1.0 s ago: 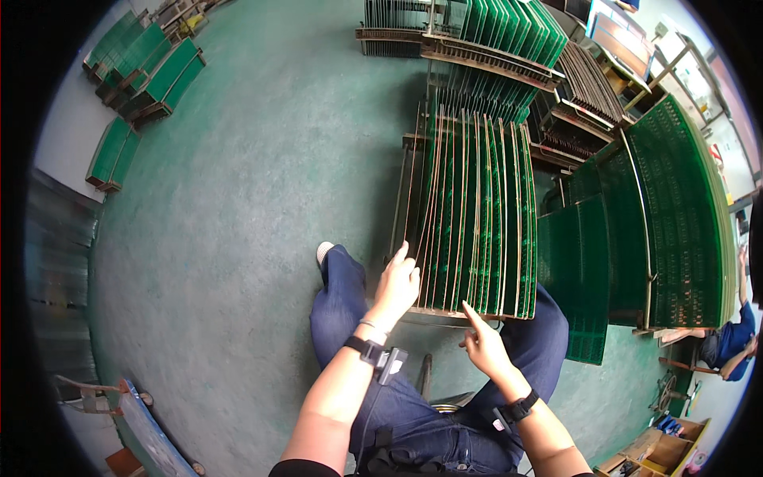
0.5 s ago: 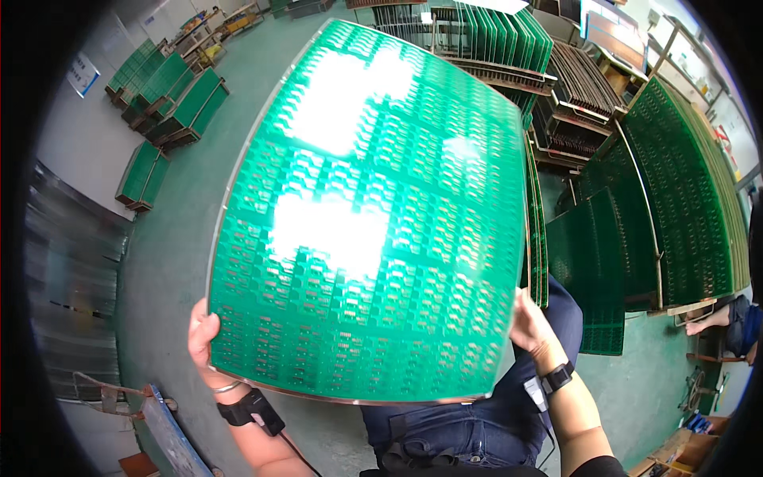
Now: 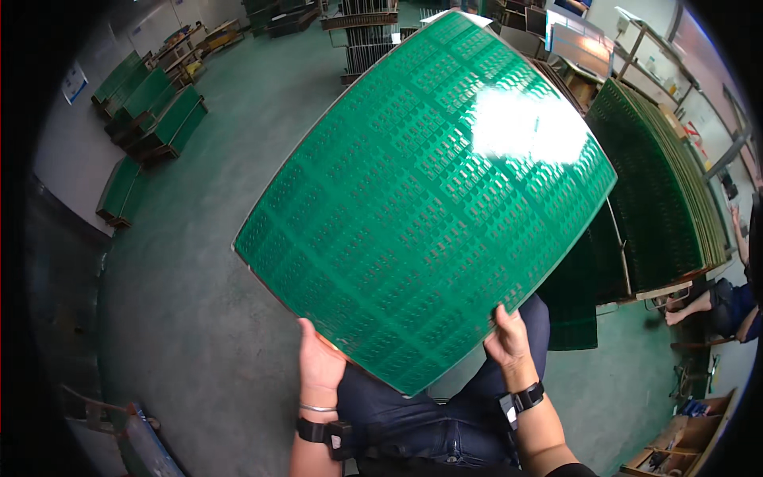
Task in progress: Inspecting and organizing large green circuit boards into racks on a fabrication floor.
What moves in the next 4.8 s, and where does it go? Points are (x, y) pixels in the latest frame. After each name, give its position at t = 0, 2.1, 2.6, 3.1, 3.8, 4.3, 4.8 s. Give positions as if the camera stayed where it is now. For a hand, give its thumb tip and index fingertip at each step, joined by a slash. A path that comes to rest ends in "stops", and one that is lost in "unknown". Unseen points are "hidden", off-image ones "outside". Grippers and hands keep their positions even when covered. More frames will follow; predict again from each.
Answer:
large green circuit board: (427, 203) (414, 209) (439, 226) (441, 245) (460, 183) (416, 206) (411, 202)
left hand: (292, 318)/(313, 299) (325, 298)/(335, 278) (296, 290)/(301, 277) (307, 286)/(311, 272) (375, 271)/(379, 266) (404, 276)/(394, 279) (394, 281)/(389, 285)
right hand: (501, 308)/(493, 286) (532, 319)/(522, 299) (581, 324)/(559, 303) (556, 357)/(550, 323) (515, 275)/(533, 230) (431, 269)/(438, 230) (413, 246)/(421, 203)

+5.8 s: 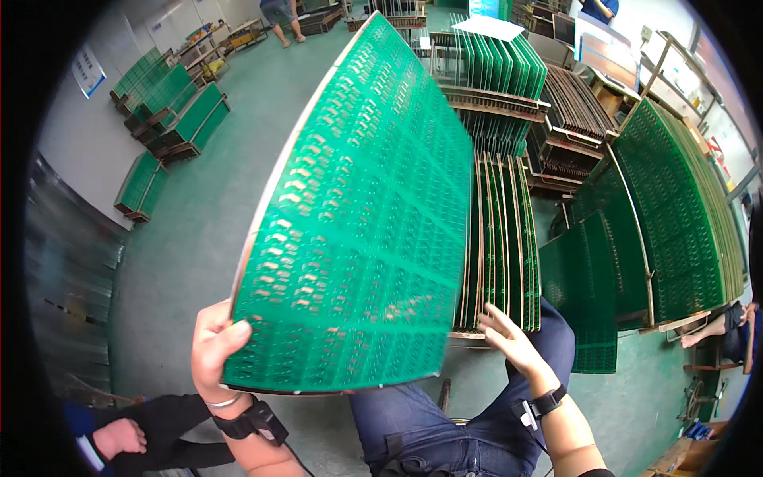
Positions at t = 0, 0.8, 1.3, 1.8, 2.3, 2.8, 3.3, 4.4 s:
large green circuit board: (364, 227) (479, 236) (495, 304) (499, 304) (475, 385) (446, 314) (449, 235) (512, 259)
left hand: (248, 326)/(270, 316) (311, 330)/(333, 309) (272, 333)/(279, 326) (265, 338)/(270, 325) (233, 312)/(224, 284) (280, 321)/(306, 302) (347, 322)/(352, 301) (342, 274)/(348, 257)
right hand: (489, 330)/(488, 306) (568, 348)/(560, 324) (605, 378)/(612, 345) (628, 364)/(621, 334) (652, 301)/(649, 287) (613, 322)/(593, 314) (585, 335)/(574, 317) (618, 395)/(618, 370)

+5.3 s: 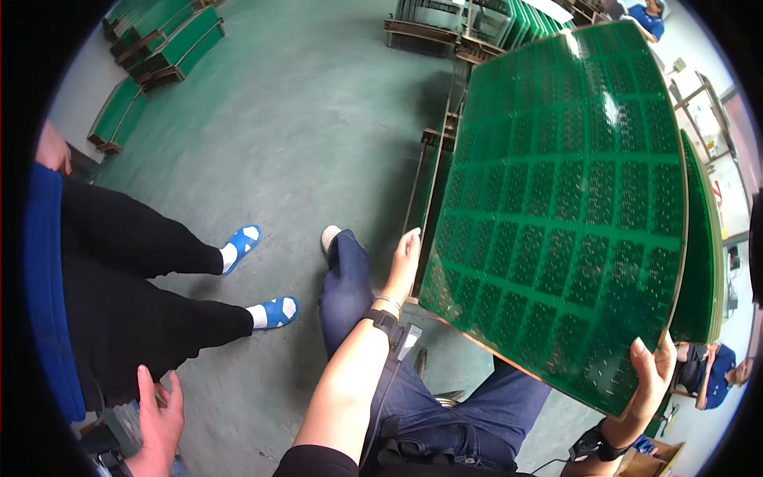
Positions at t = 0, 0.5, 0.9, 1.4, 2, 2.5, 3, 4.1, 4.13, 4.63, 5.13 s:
large green circuit board: (554, 215) (471, 206) (475, 207) (462, 191) hidden hidden hidden hidden hidden hidden hidden
large green circuit board: hidden hidden hidden (431, 209) (446, 175) (412, 218) (525, 187) (491, 293) (490, 293) (498, 301) (530, 301)
left hand: (414, 236)/(417, 230) (423, 252)/(416, 237) (420, 253)/(414, 240) (417, 256)/(410, 249) (417, 246)/(412, 244) (206, 361)/(227, 332) (312, 330)/(339, 295) (296, 325)/(300, 305) (297, 326)/(301, 306) (263, 324)/(277, 309) (268, 339)/(252, 323)
right hand: (635, 343)/(647, 312) (476, 293)/(482, 267) (480, 282)/(501, 241) (441, 264)/(463, 224) (473, 313)/(475, 284) (530, 307)/(512, 282) (556, 339)/(554, 306) (608, 357)/(622, 332) (607, 357)/(622, 331) (635, 341)/(619, 329) (655, 341)/(661, 327)

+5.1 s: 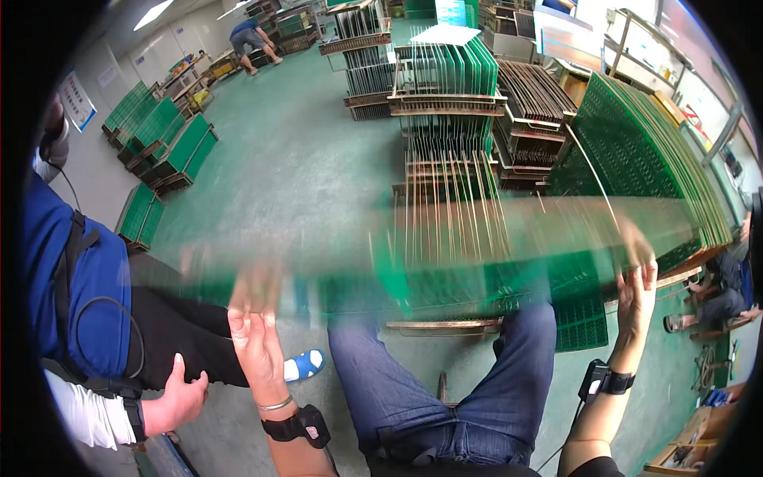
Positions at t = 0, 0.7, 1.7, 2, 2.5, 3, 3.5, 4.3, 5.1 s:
large green circuit board: (435, 262) (482, 304) (494, 266) (480, 211) (400, 206) (396, 233) (392, 222) (396, 222) (398, 228)
dark green circuit board: (578, 304) (578, 304) (578, 304) (578, 304) (578, 304) (578, 304) (578, 304) (578, 304) (569, 257)
left hand: (253, 315)/(242, 301) (328, 331)/(338, 311) (298, 333)/(299, 312) (330, 310)/(337, 304) (342, 312)/(348, 301) (340, 311)/(345, 298) (341, 311)/(346, 297) (344, 313)/(348, 300) (344, 306)/(347, 292)
right hand: (640, 269)/(642, 252) (620, 325)/(608, 305) (646, 314)/(629, 287) (483, 372)/(473, 338) (432, 280)/(435, 251) (426, 273)/(429, 245) (429, 268)/(433, 221) (404, 279)/(408, 247) (572, 316)/(577, 301)

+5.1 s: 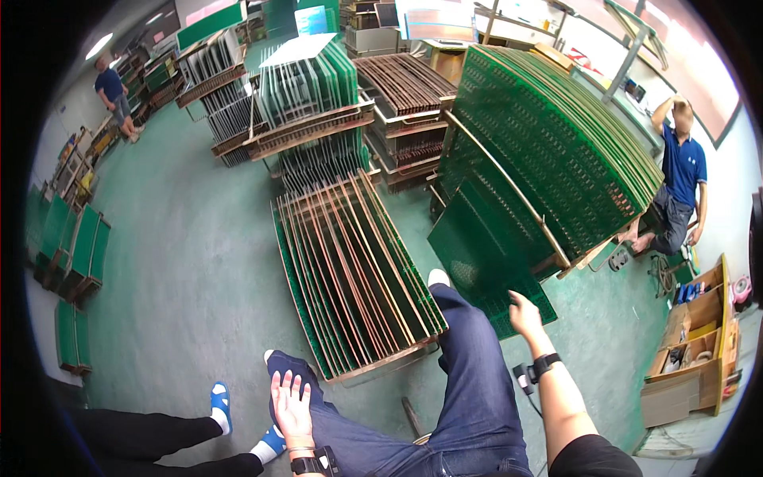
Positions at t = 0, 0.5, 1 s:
dark green circuit board: (489, 262) (475, 266) (469, 273)
left hand: (280, 390)/(276, 372) (289, 399)/(290, 386) (311, 392)/(310, 379)
right hand: (511, 306)/(511, 290) (506, 314)/(512, 305) (492, 310)/(489, 301)

